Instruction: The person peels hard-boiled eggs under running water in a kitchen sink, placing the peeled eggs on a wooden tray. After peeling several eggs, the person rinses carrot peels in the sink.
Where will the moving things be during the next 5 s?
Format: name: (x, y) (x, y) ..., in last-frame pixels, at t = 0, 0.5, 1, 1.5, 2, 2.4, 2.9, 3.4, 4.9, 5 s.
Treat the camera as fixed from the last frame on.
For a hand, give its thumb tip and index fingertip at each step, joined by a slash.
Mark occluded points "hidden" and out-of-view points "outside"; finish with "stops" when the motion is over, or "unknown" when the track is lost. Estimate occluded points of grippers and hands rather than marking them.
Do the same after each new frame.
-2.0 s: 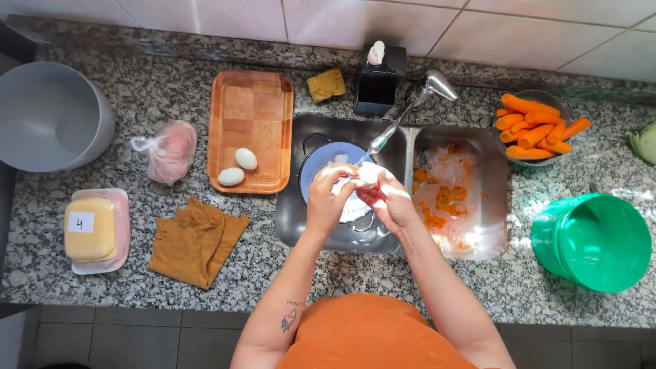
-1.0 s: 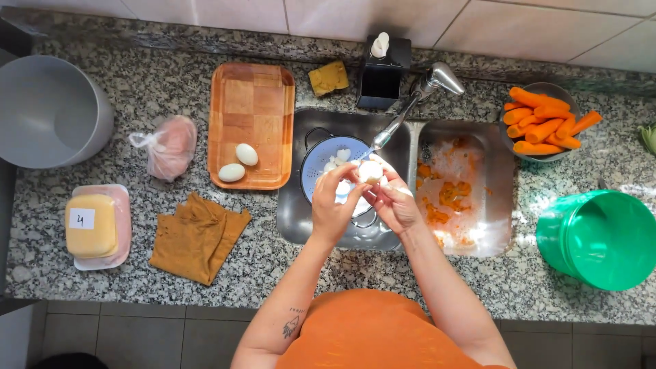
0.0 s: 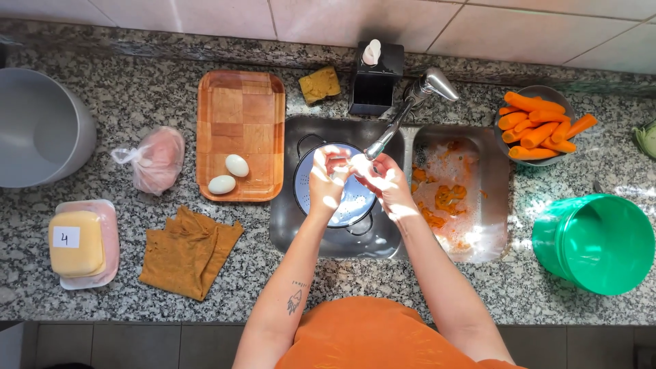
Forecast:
white hard-boiled egg: (361, 164) (360, 164) (360, 165) (367, 173) (365, 177) (364, 172) (360, 162) stops
left hand: (355, 167)/(340, 153) (351, 167)/(350, 159) (354, 168)/(351, 162) (348, 182)/(351, 163) (357, 182)/(352, 179) (355, 177)/(353, 167) (352, 165)/(350, 159) (353, 169)/(347, 161) (348, 166)/(346, 162) (353, 165)/(347, 156)
right hand: (367, 168)/(372, 157) (363, 166)/(368, 156) (366, 168)/(369, 155) (380, 175)/(374, 165) (379, 174)/(369, 165) (378, 167)/(367, 164) (366, 167)/(370, 155) (367, 163)/(365, 150) (358, 168)/(360, 148) (360, 166)/(363, 146)

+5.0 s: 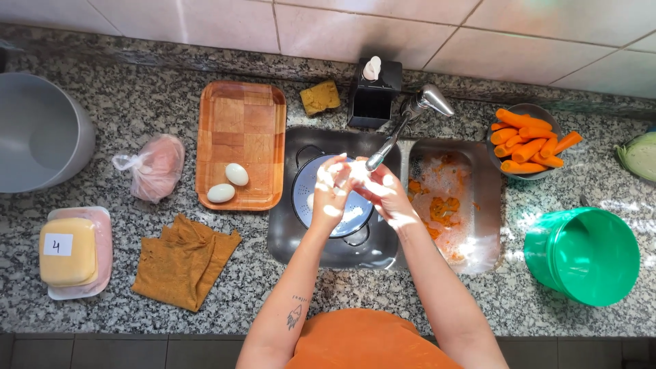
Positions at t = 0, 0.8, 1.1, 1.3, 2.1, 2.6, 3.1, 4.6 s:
white hard-boiled egg: (358, 171) (358, 171) (359, 173) (359, 172) (360, 171) (363, 169) (357, 173) (245, 156)
left hand: (353, 176)/(348, 167) (349, 173)/(350, 167) (359, 179)/(353, 168) (361, 180)/(353, 168) (358, 182)/(354, 179) (342, 189)/(349, 181) (345, 171)/(347, 162) (334, 195)/(333, 181)
right hand: (361, 176)/(363, 157) (362, 172)/(359, 156) (362, 170)/(360, 156) (363, 170)/(360, 156) (364, 171)/(362, 158) (373, 166)/(371, 155) (352, 179)/(364, 157) (342, 169)/(339, 173)

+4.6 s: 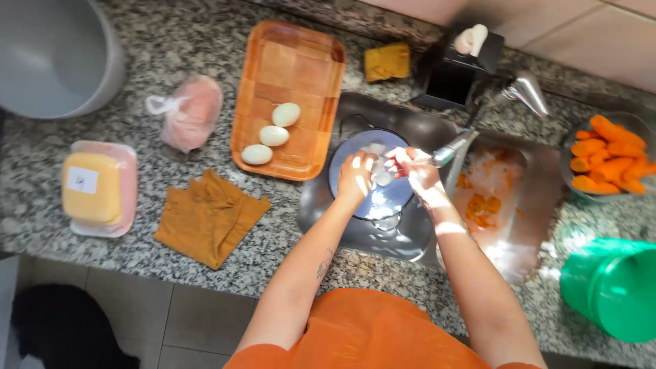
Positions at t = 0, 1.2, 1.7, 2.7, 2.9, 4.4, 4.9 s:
white hard-boiled egg: hidden (414, 167) (457, 174) (426, 167) (416, 165) (415, 164) (420, 169)
left hand: (372, 175)/(375, 160) (417, 173)/(404, 168) (405, 177)/(401, 179) (410, 166)/(411, 159) (408, 164)/(414, 152) (419, 163)/(421, 157) (418, 179)/(418, 172)
right hand: (395, 153)/(390, 157) (421, 182)/(432, 162) (454, 183)/(466, 167) (431, 187)/(442, 167) (414, 181)/(433, 156) (426, 164)/(413, 163) (427, 165)/(411, 170)

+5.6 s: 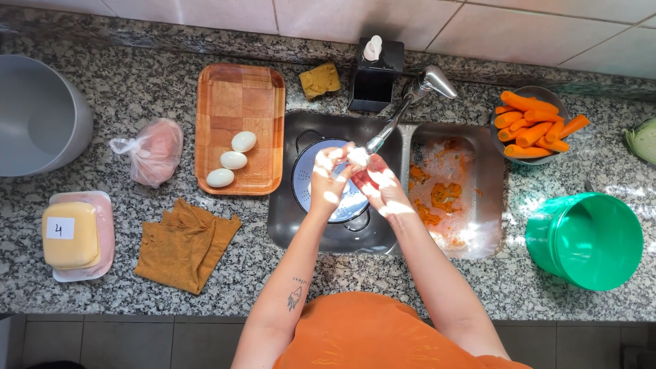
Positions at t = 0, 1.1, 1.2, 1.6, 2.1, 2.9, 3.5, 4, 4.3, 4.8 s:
left hand: (357, 167)/(348, 149) (345, 158)/(343, 152) (346, 159)/(344, 149) (352, 159)/(347, 151) (357, 165)/(349, 149) (352, 163)/(338, 156) (347, 164)/(339, 150) (366, 171)/(358, 162) (356, 165)/(349, 160) (356, 165)/(352, 154)
right hand: (369, 164)/(368, 157) (363, 162)/(371, 151) (361, 161)/(369, 148) (365, 163)/(369, 150) (369, 154)/(366, 147) (363, 158)/(365, 140) (359, 153)/(357, 139) stops

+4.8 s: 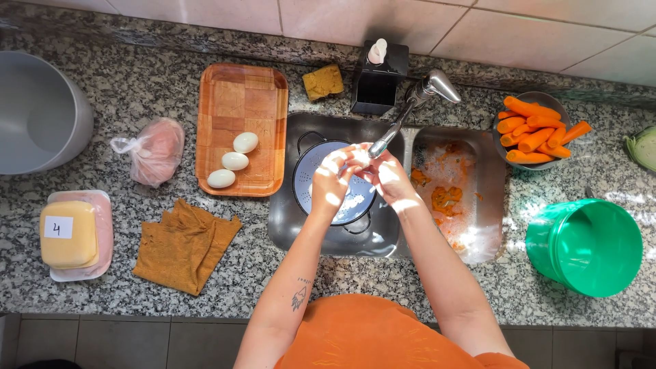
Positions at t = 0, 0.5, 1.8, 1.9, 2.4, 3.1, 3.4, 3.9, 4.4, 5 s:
white hard-boiled egg: (361, 157) (359, 157) (376, 170) (373, 183) (263, 122) (236, 125) stops
white hard-boiled egg: hidden hidden hidden hidden hidden (355, 180) (352, 160) (408, 173) (367, 163) (380, 203)
left hand: (359, 168)/(355, 157) (352, 161)/(350, 150) (358, 174)/(354, 172) (352, 175)/(352, 178) (307, 178)/(304, 186) (333, 191)/(339, 184) (355, 164)/(343, 149) (360, 169)/(356, 173) (360, 158)/(358, 150) (380, 210)/(377, 198)
right hand: (366, 153)/(360, 145) (363, 156)/(359, 149) (368, 179)/(378, 158) (361, 185)/(372, 172) (267, 140)/(258, 119) (352, 179)/(351, 175) (353, 181)/(367, 159) (401, 181)/(413, 167) (366, 181)/(377, 150) (387, 204)/(380, 193)

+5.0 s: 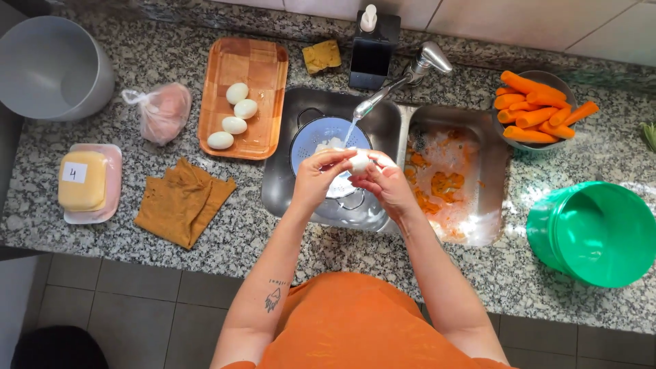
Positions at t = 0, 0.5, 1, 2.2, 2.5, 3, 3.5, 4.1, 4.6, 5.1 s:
white hard-boiled egg: (360, 162) (350, 162) (347, 125) stops
left hand: (356, 165)/(354, 153) (344, 159)/(342, 154) (337, 125)/(333, 116) (341, 132)/(332, 119) (348, 130)/(344, 119) (349, 128)/(336, 111) (339, 126)/(338, 121) (344, 129)/(341, 123) (342, 128)/(333, 110) (348, 129)/(337, 121)
right hand: (368, 166)/(364, 157) (367, 163)/(352, 160) (359, 126)/(352, 129) (360, 130)/(362, 124) (362, 124)/(359, 121) (361, 121)/(358, 114) (354, 118)/(353, 107) stops

